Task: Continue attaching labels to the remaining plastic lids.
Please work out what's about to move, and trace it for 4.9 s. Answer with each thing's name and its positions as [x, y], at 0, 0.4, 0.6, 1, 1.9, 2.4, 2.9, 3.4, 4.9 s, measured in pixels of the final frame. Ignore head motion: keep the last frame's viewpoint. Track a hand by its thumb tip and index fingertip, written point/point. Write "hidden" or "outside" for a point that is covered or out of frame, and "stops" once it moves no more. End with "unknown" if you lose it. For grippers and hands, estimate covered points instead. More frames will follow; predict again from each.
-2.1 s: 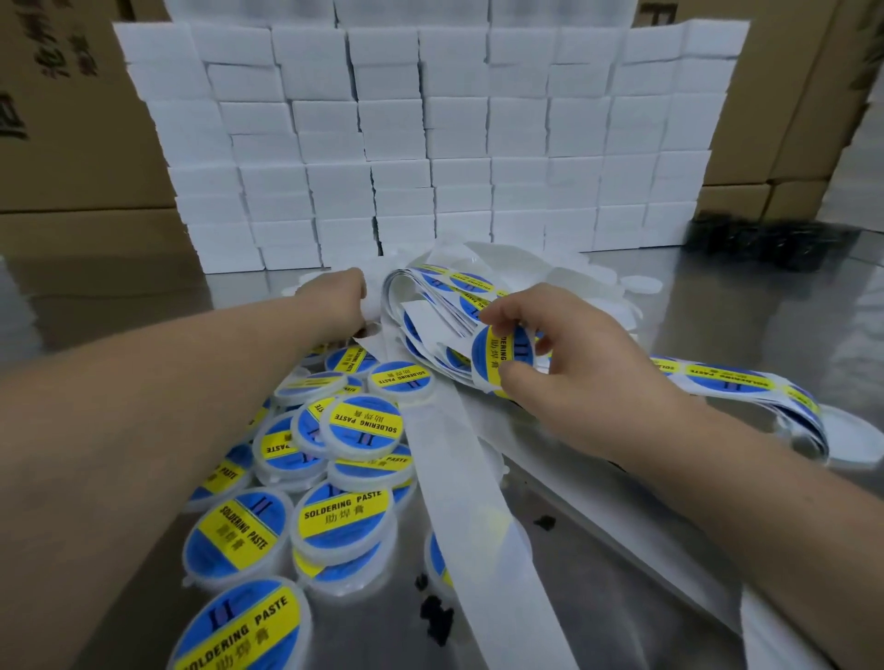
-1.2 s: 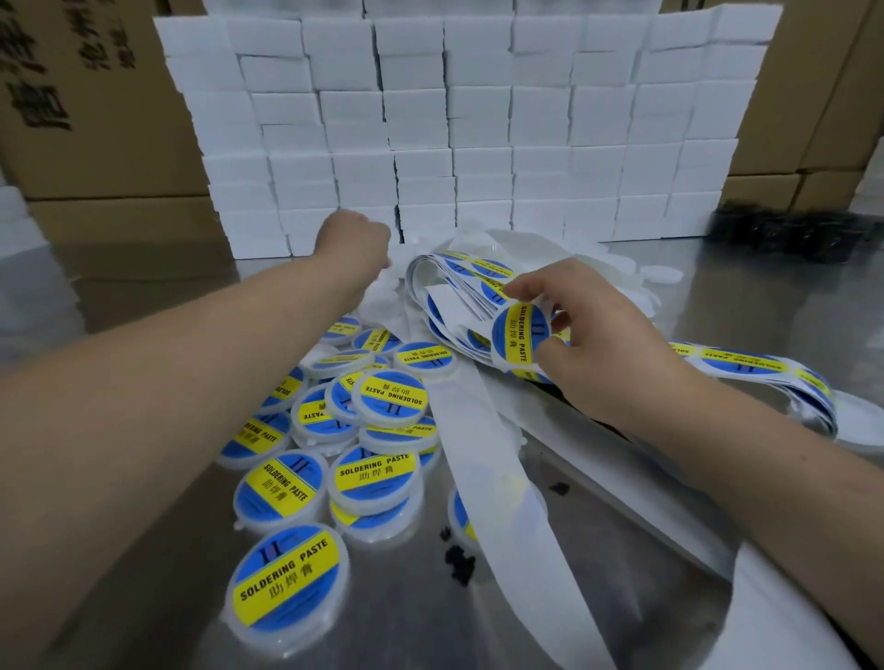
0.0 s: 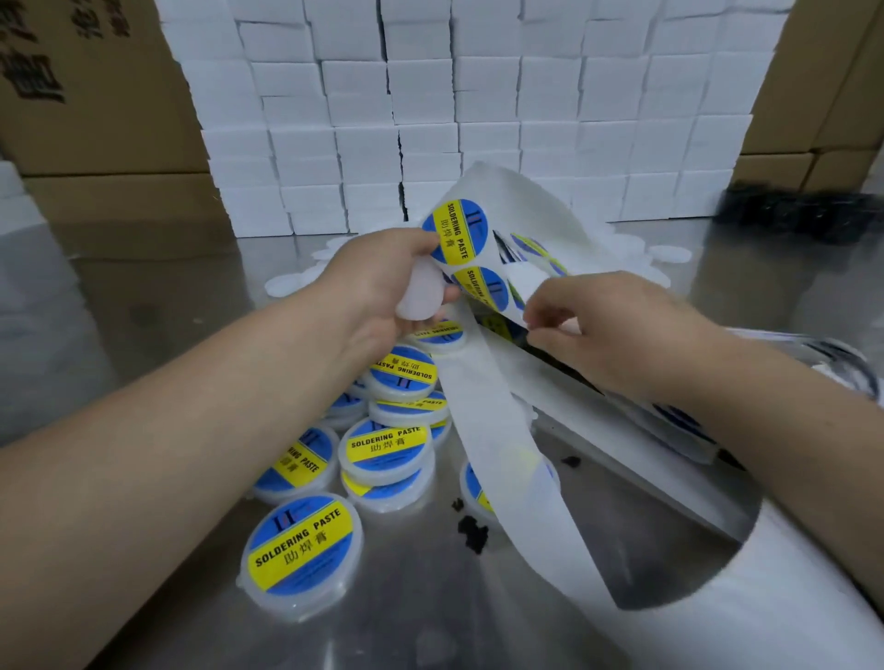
strip of blue and yellow labels: [483, 283] [503, 281] [500, 294] [506, 308] [519, 318] [541, 294] [551, 306] [545, 319] [524, 355]
round white plastic lid: [420, 290] [433, 297] [433, 304] [435, 260] [419, 253] [436, 265] [433, 264] [445, 267] [477, 294]
round soldering paste sticker: [456, 232] [471, 234] [474, 241] [496, 255] [478, 244] [500, 255] [502, 249] [526, 279] [483, 300]
left hand: [443, 238]/[455, 243] [457, 245]/[462, 251] [460, 247]/[463, 255] [474, 241]/[468, 239] [462, 229]/[453, 259] [475, 238]/[468, 269] [475, 235]/[466, 257] [504, 284]/[466, 240] [507, 279]/[517, 249]
right hand: [527, 325]/[519, 323] [637, 315]/[625, 298] [595, 285]/[565, 268] [527, 300]/[528, 299] [534, 301]/[526, 309] [572, 268]/[545, 275] [578, 274]/[535, 291] [532, 257]/[532, 297] [496, 318]/[486, 316]

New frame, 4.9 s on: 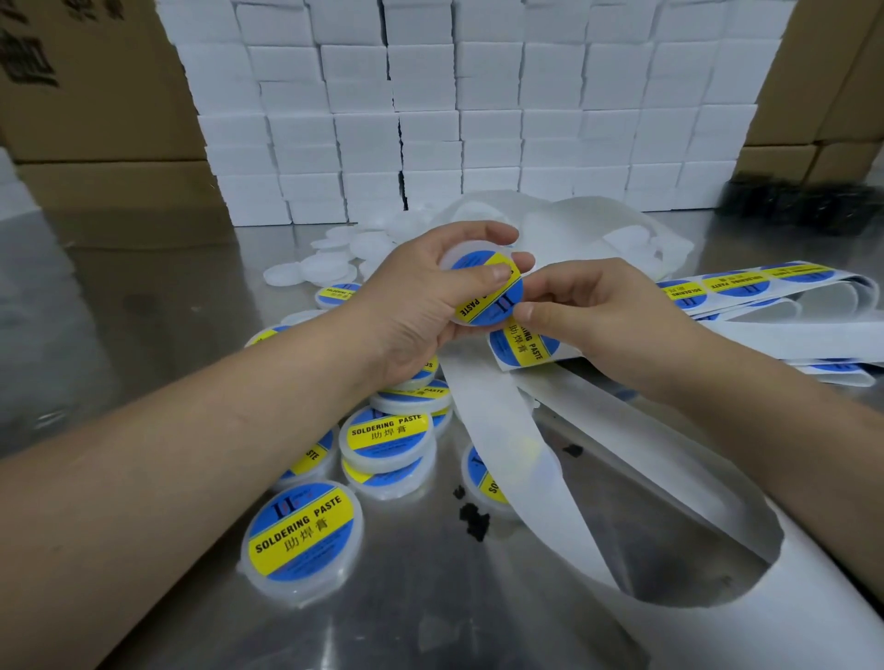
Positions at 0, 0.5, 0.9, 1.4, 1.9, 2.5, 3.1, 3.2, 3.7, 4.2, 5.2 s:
strip of blue and yellow labels: [528, 343] [527, 344] [527, 346] [528, 346] [539, 340] [544, 345] [560, 310] [563, 305] [563, 290] [551, 277] [551, 283]
round white plastic lid: [479, 282] [481, 285] [484, 288] [485, 291] [497, 270] [516, 300] [444, 307] [410, 326] hidden hidden hidden
round soldering paste sticker: [486, 287] [487, 290] [488, 290] [488, 293] [498, 270] [516, 300] [444, 305] [412, 323] hidden hidden hidden
round soldering paste sticker: hidden hidden hidden hidden hidden hidden [560, 303] [564, 294] [562, 274] [551, 256] [554, 235]
left hand: [510, 266]/[521, 235] [514, 274]/[523, 238] [516, 284]/[526, 244] [513, 284]/[532, 249] [522, 251]/[538, 213] [510, 224]/[498, 287] [443, 240]/[436, 273] [421, 269]/[438, 285] [359, 249]/[387, 249] [402, 272]/[406, 258] [529, 214]/[552, 162]
right hand: [499, 305]/[489, 303] [499, 307]/[490, 304] [503, 306]/[498, 308] [503, 308]/[498, 315] [506, 279]/[503, 310] [521, 260]/[557, 311] [575, 215]/[564, 292] [580, 213]/[570, 282] [569, 242]/[566, 276] [581, 286]/[527, 249] [591, 252]/[570, 178]

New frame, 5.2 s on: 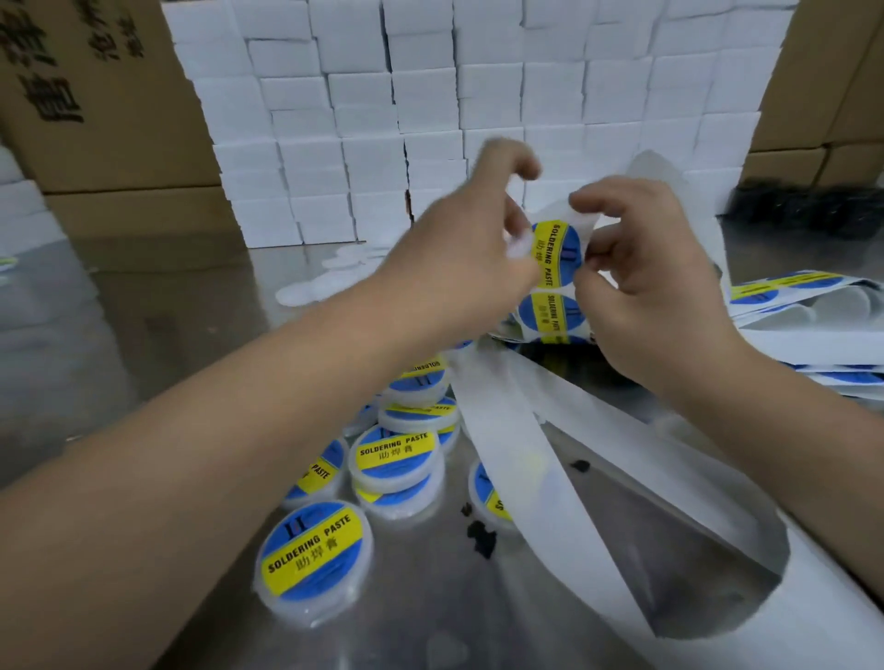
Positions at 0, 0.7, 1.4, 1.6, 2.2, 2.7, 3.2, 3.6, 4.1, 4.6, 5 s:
strip of blue and yellow labels: [552, 301] [509, 298] [507, 287] [527, 303] [536, 326] [538, 326] [565, 312] [572, 312] [576, 325] stops
round white plastic lid: [519, 249] [483, 276] [449, 301] [470, 304] hidden hidden hidden hidden [454, 271] stops
round soldering paste sticker: [554, 254] [497, 235] [478, 235] [513, 246] [512, 282] [488, 251] [513, 236] [531, 268] [527, 274] [528, 272] [520, 272]
left hand: [529, 235]/[548, 186] [467, 243]/[482, 224] [467, 226]/[479, 229] [495, 242]/[522, 231] [527, 271]/[524, 283] [475, 237]/[466, 263] [487, 214]/[455, 255] [515, 265]/[461, 253] [503, 273]/[450, 248] [498, 265]/[441, 246] [490, 288]/[446, 246]
right hand: [591, 270]/[566, 200] [525, 271]/[547, 273] [529, 317]/[528, 277] [527, 290]/[534, 287] [529, 304]/[516, 301] [537, 300]/[527, 308] [589, 273]/[543, 260] [569, 238]/[543, 286] [555, 250]/[552, 303] [552, 244]/[537, 306] [548, 271]/[546, 303]

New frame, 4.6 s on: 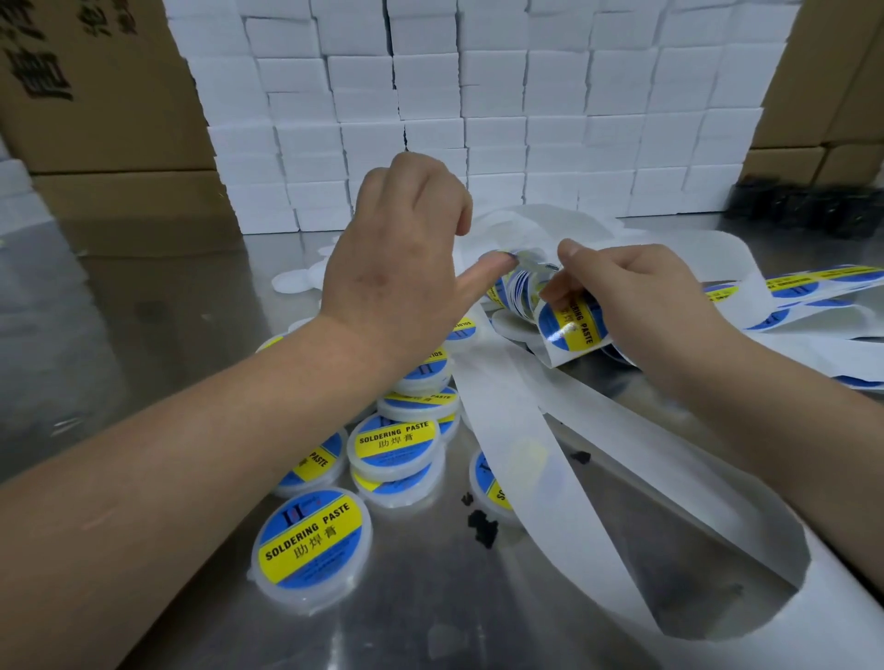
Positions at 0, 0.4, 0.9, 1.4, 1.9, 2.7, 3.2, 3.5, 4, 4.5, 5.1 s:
strip of blue and yellow labels: [575, 321] [578, 316] [573, 314] [567, 320] [561, 330] [560, 334] [560, 335] [561, 336] [575, 341] [563, 346] [562, 343]
round white plastic lid: [461, 257] [464, 260] [437, 269] [478, 254] [490, 262] [496, 269] [496, 271] [496, 268] [500, 259] [527, 283] [513, 290]
round soldering paste sticker: [533, 260] [525, 260] [524, 255] [510, 261] [501, 267] [498, 271] [499, 272] [498, 271] [501, 259] [527, 283] [515, 289]
left hand: [503, 252]/[445, 232] [493, 276]/[450, 232] [439, 205]/[439, 223] [459, 221]/[492, 201] [488, 217]/[511, 219] [505, 247]/[521, 217] [506, 255]/[523, 221] [504, 249]/[522, 217] [503, 235]/[521, 210] [531, 245]/[554, 238] [497, 219]/[506, 252]
right hand: [558, 232]/[541, 296] [553, 260]/[551, 291] [549, 255]/[542, 275] [540, 262]/[541, 279] [526, 274]/[517, 288] [523, 275]/[527, 307] [524, 278]/[525, 308] [527, 271]/[519, 298] [553, 239]/[571, 312] [535, 248]/[551, 308] [532, 265]/[559, 318]

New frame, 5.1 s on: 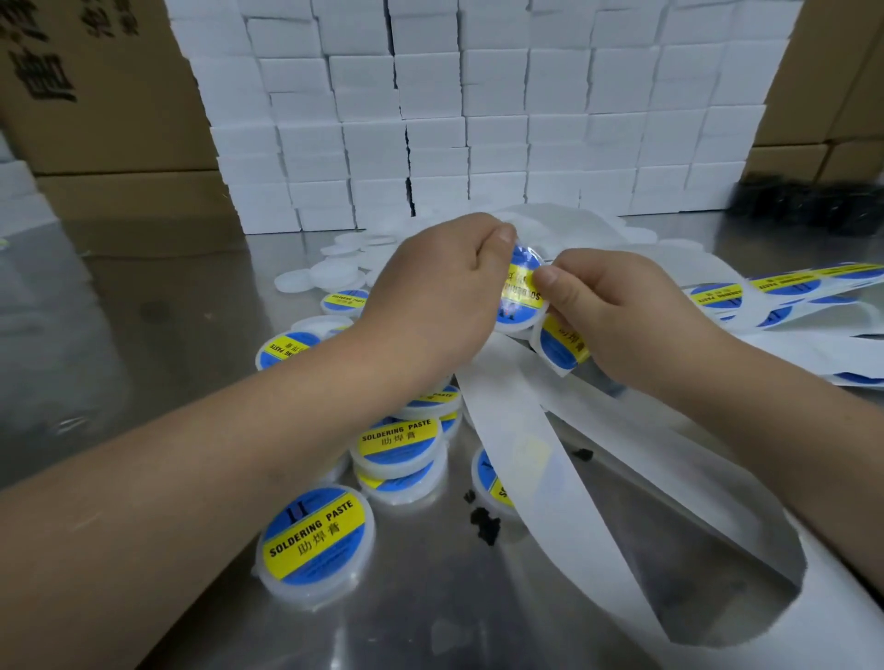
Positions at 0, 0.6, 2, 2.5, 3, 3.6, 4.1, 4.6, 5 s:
strip of blue and yellow labels: [564, 341] [564, 332] [556, 275] [555, 290] [538, 299] [519, 303] [523, 336] [566, 323] [571, 330]
round white plastic lid: [515, 289] [420, 325] [434, 318] stops
round white plastic lid: hidden hidden hidden hidden hidden [489, 312] [482, 314] [460, 294] [441, 278]
round soldering paste sticker: [517, 287] [422, 322] [434, 315] stops
round soldering paste sticker: [564, 340] [564, 331] [556, 255] [553, 273] [536, 263] [513, 289] [511, 285] [502, 248] [519, 274]
left hand: [499, 217]/[507, 251] [429, 272]/[397, 297] [442, 266]/[429, 225] [407, 210]/[357, 196] [519, 254]/[509, 280] [535, 293]/[533, 275] [531, 286]/[512, 292] [482, 241]/[438, 297] [504, 261]/[441, 273]
right hand: [533, 263]/[560, 316] [542, 265]/[543, 303] [556, 263]/[576, 187] [559, 272]/[606, 162] [537, 256]/[556, 302] [524, 306]/[512, 318] [527, 302]/[509, 308] [589, 285]/[534, 284] [563, 246]/[552, 306]

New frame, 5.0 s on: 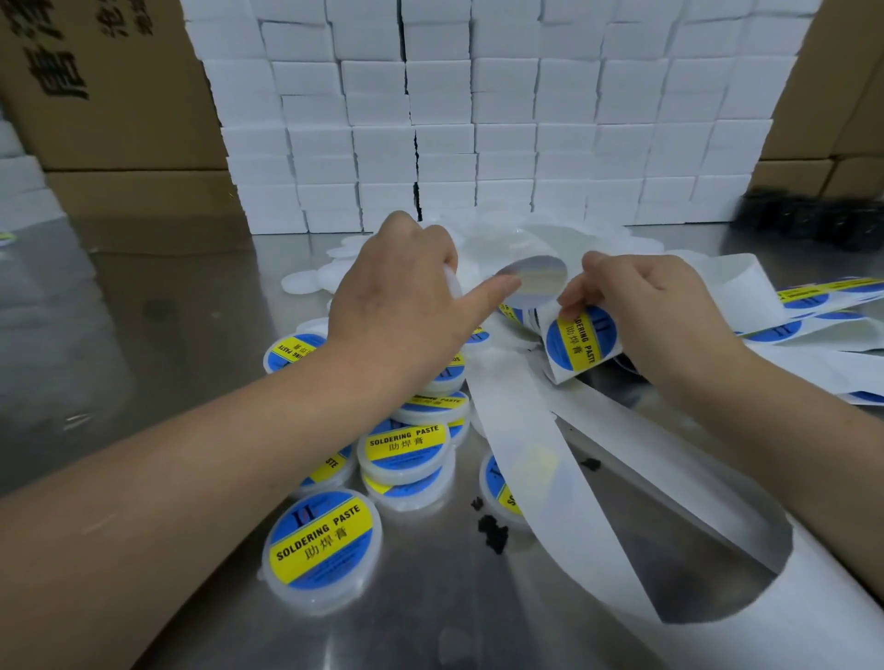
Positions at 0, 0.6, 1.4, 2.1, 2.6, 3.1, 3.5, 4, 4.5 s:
strip of blue and yellow labels: [580, 338] [581, 340] [570, 337] [563, 353] [562, 355] [566, 346] [563, 359] [570, 333] [569, 295]
round white plastic lid: [452, 283] [474, 294] [448, 262] [495, 280] [494, 283] [504, 285] [521, 298] [462, 292] [471, 338]
round soldering paste sticker: [530, 282] [528, 293] [518, 276] [499, 280] [496, 283] [504, 285] [521, 296] [463, 289] [471, 335]
left hand: [516, 268]/[452, 279] [514, 324]/[464, 274] [433, 246]/[447, 232] [498, 248]/[513, 222] [510, 257]/[519, 224] [511, 249]/[528, 216] [527, 264]/[551, 236] [454, 213]/[460, 256] [499, 270]/[487, 249]
right hand: [574, 255]/[562, 314] [557, 271]/[552, 301] [543, 282]/[544, 291] [528, 304]/[516, 294] [526, 304]/[517, 297] [542, 262]/[537, 311] [527, 286]/[550, 322] [555, 282]/[534, 283] [585, 274]/[566, 228]

